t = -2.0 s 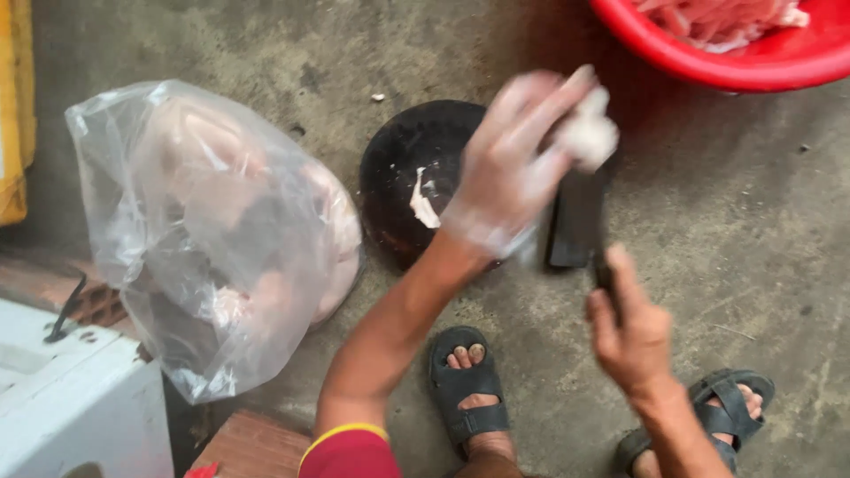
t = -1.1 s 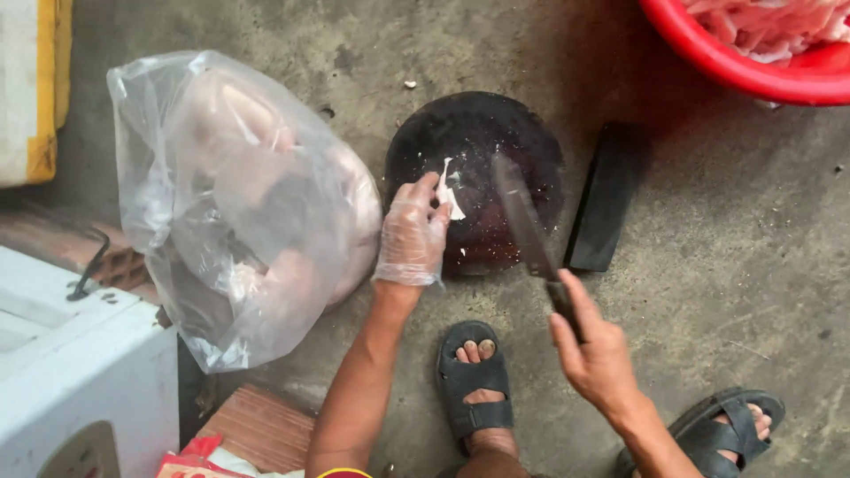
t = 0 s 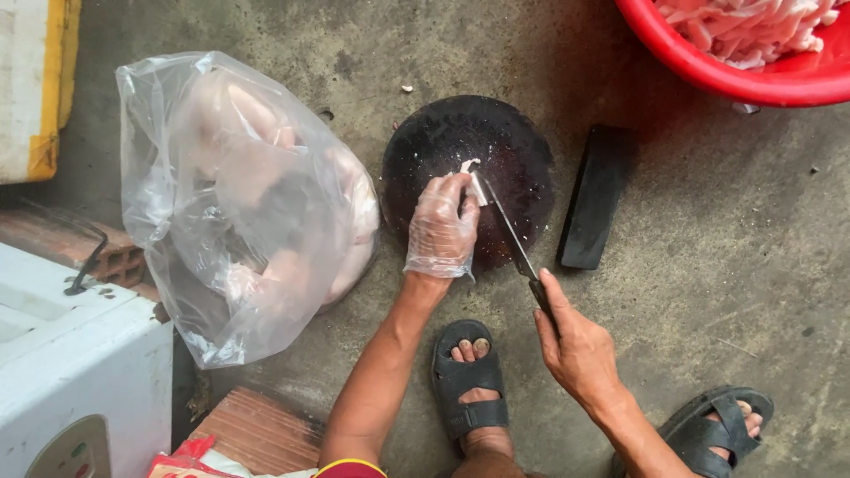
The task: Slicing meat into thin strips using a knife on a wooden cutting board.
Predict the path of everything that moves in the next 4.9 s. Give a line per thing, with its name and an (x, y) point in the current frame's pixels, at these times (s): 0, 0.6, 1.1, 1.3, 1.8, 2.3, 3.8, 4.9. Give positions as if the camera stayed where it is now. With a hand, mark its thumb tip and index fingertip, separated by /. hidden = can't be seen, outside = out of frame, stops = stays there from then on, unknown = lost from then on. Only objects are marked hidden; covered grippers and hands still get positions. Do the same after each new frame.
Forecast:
kitchen knife with black handle: (518, 248) (508, 239) (478, 178) (503, 218) (525, 251) (504, 237) (514, 291) (517, 241)
small scrap of white pork fat: (474, 185) (473, 180) (470, 172) (462, 173) (465, 179) (464, 175) (457, 174) (470, 177)
left hand: (468, 191)/(470, 179) (466, 197)/(464, 175) (472, 190)/(467, 171) (459, 189)/(454, 173) (452, 185)/(455, 174) (461, 191)/(461, 174) (447, 168)/(444, 171) (455, 181)/(460, 167)
right hand: (538, 317)/(546, 273) (546, 302)/(535, 271) (523, 251)/(501, 215) (542, 286)/(522, 251) (547, 328)/(553, 283) (524, 311)/(528, 265) (541, 369)/(539, 319) (546, 307)/(542, 269)

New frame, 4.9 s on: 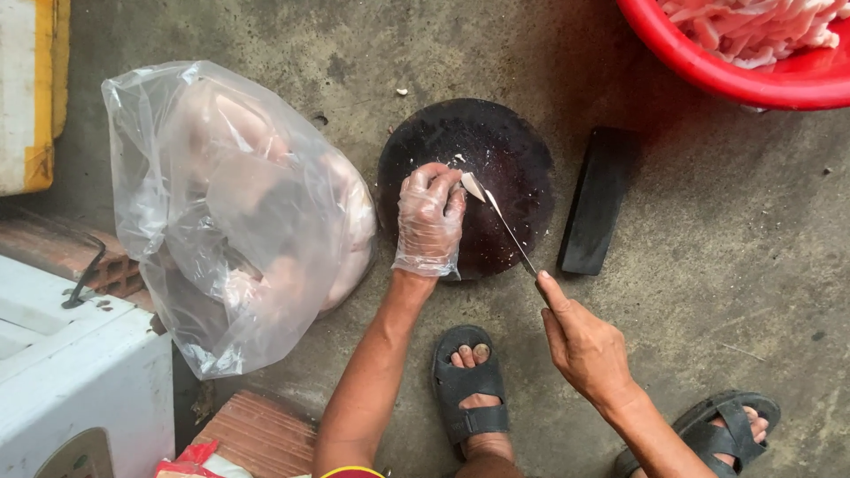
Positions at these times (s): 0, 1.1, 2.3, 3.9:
kitchen knife with black handle: (519, 248) (495, 231) (531, 263) (586, 273)
small scrap of white pork fat: (470, 185) (463, 166) (463, 179) hidden
left hand: (455, 187)/(459, 173) (459, 175)/(462, 163) (452, 174)/(443, 151) (602, 5)/(661, 11)
right hand: (548, 315)/(544, 277) (517, 310)/(515, 266) (560, 335)/(568, 298) (598, 334)/(619, 310)

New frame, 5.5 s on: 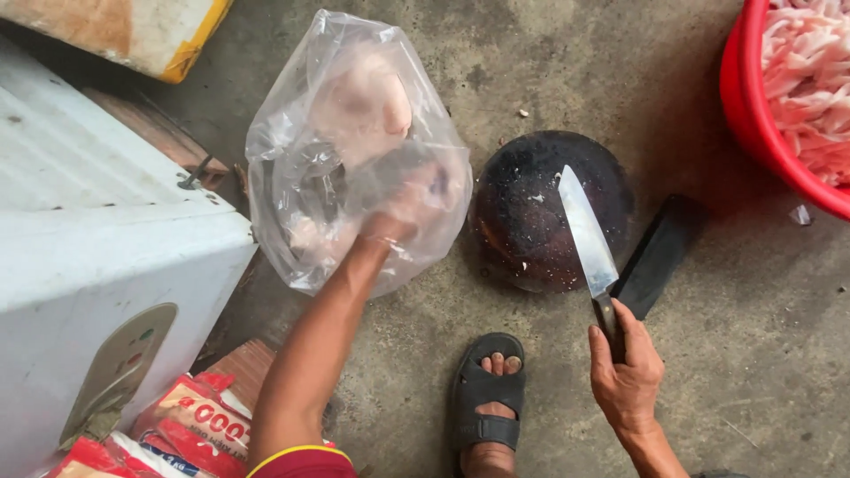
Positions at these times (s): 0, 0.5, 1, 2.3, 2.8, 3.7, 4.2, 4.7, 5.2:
kitchen knife with black handle: (592, 255) (591, 249) (582, 250) (625, 253) (665, 272) (619, 268) (632, 276) (614, 267) (608, 268)
large slab of pork fat with skin: hidden hidden (389, 220) (544, 245) (564, 204) (558, 192) (596, 174) (577, 204) (577, 218)
left hand: (444, 194)/(448, 184) (443, 221)/(447, 196) (365, 205)/(360, 197) (524, 272)/(534, 222) (551, 220)/(537, 197) (539, 209)/(534, 190) (597, 224)/(616, 201) (555, 224)/(566, 201) (585, 203)/(585, 189)
right hand: (595, 328)/(614, 301) (594, 327)/(612, 299) (589, 322)/(607, 295) (623, 325)/(635, 302) (652, 341)/(660, 319) (624, 332)/(621, 303) (634, 341)/(633, 313) (617, 340)/(626, 307) (609, 341)/(621, 308)

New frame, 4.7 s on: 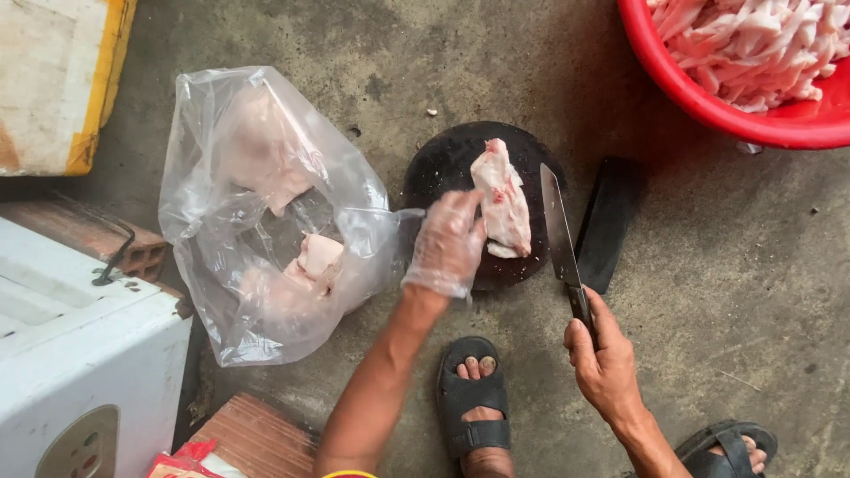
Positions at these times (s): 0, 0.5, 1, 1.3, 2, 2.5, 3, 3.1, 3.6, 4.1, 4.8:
kitchen knife with black handle: (562, 250) (558, 251) (544, 238) (546, 236) (605, 281) (599, 353) (645, 202) (604, 293) (638, 184) (635, 202) (642, 196)
large slab of pork fat with skin: (502, 198) (511, 208) (496, 197) (504, 196) (518, 196) (520, 188) (520, 183) (519, 182) (514, 189) stops
left hand: (485, 222)/(490, 198) (516, 192)/(512, 177) (476, 175)/(464, 150) (484, 187)/(486, 145) (518, 188)/(510, 159) (513, 183)/(510, 166) (507, 177)/(505, 164) (507, 177)/(507, 164) (503, 181)/(504, 168) (501, 186)/(505, 173) (503, 190)/(507, 177)
right hand: (575, 327)/(582, 289) (570, 328)/(579, 289) (563, 319)/(573, 278) (561, 306)/(572, 264) (634, 325)/(631, 351) (633, 406)/(629, 366) (658, 257)/(655, 229) (641, 347)/(635, 313) (672, 229)/(670, 198) (655, 264)/(651, 279) (662, 250)/(666, 270)

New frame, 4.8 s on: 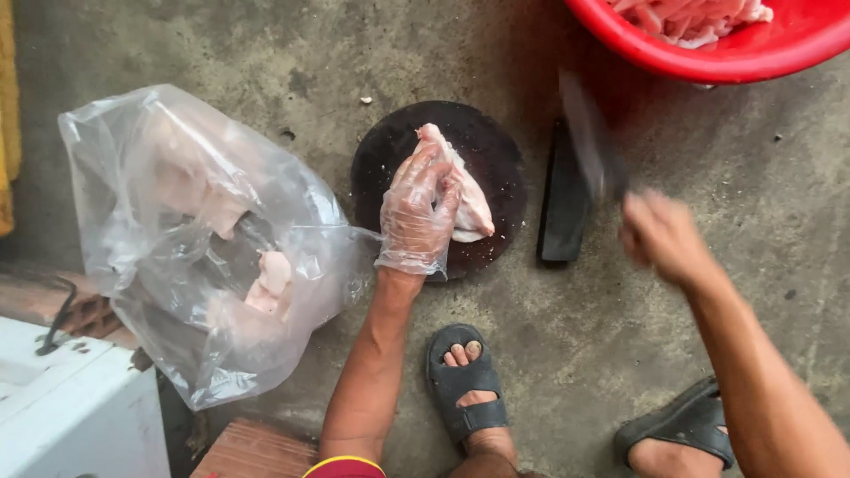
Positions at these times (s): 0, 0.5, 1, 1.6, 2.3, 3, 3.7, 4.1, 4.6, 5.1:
kitchen knife with black handle: (598, 157) (606, 306) (599, 258) (587, 173) (576, 183) (583, 172) (582, 170) (599, 240) (631, 347) (592, 223)
left hand: (448, 181)/(450, 166) (448, 177)/(449, 163) (450, 169)/(445, 158) (426, 141)/(411, 118) (439, 184)/(437, 169) (426, 180)/(426, 160) (434, 175)/(432, 141) (434, 177)/(436, 144) (421, 171)/(435, 140) (422, 165)/(437, 141)
right hand: (625, 210)/(632, 229) (643, 358)/(638, 348) (632, 325)/(615, 286) (632, 229)/(613, 198) (623, 243)/(604, 209) (636, 235)/(609, 200) (627, 231)/(605, 198) (646, 279)/(650, 307) (670, 392)/(658, 354) (620, 258)/(620, 286)

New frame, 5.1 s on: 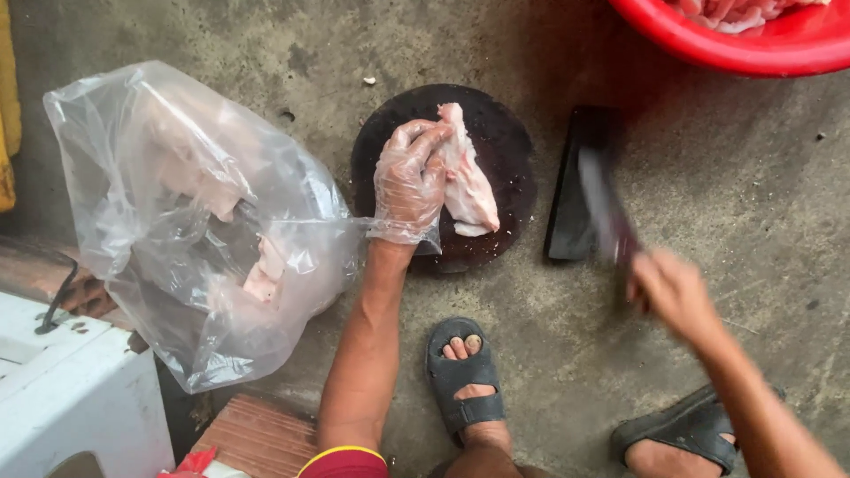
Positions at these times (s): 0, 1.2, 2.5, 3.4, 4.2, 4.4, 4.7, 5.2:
kitchen knife with black handle: (611, 223) (605, 322) (489, 191) (479, 183) (447, 127) (457, 145) (496, 217) (518, 226)
large slab of pork fat with skin: (465, 171) (471, 170) (471, 163) (463, 155) (442, 150) (447, 155) (453, 155) (460, 161)
left hand: (432, 156)/(449, 131) (444, 151)/(452, 130) (469, 174)/(460, 128) (465, 176)/(449, 131) (451, 157)/(441, 139) (448, 159)/(442, 138) (441, 160)/(441, 140) (449, 155)/(452, 124)
right hand: (638, 263)/(636, 291) (642, 364)/(635, 348) (524, 281)/(507, 227) (525, 268)/(498, 218) (495, 208)/(465, 152) (510, 234)/(481, 180) (538, 300)/(516, 251) (546, 303)/(545, 250)

